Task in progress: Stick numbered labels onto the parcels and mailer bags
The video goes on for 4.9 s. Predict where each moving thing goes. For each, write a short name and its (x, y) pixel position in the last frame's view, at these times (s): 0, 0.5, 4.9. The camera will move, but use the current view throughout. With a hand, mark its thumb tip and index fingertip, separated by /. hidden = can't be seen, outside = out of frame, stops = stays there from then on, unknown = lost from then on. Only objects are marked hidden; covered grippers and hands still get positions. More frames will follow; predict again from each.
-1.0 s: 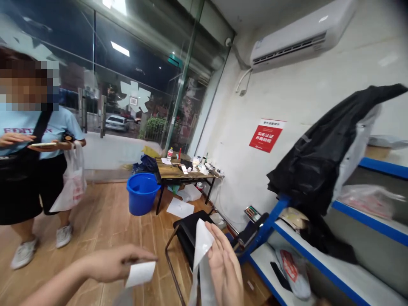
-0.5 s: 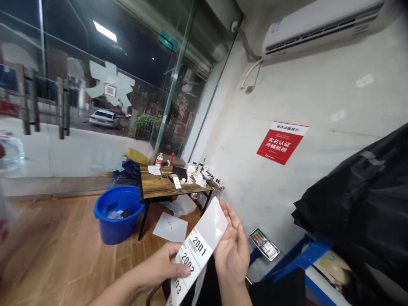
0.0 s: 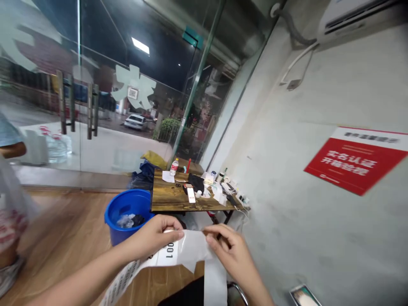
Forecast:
strip of white numbered labels: (173, 252) (176, 224) (116, 204)
left hand: (188, 233)/(182, 239) (190, 206)/(184, 215) (117, 228)/(125, 225)
right hand: (203, 238)/(200, 230) (188, 211)/(194, 222) (117, 151)/(117, 160)

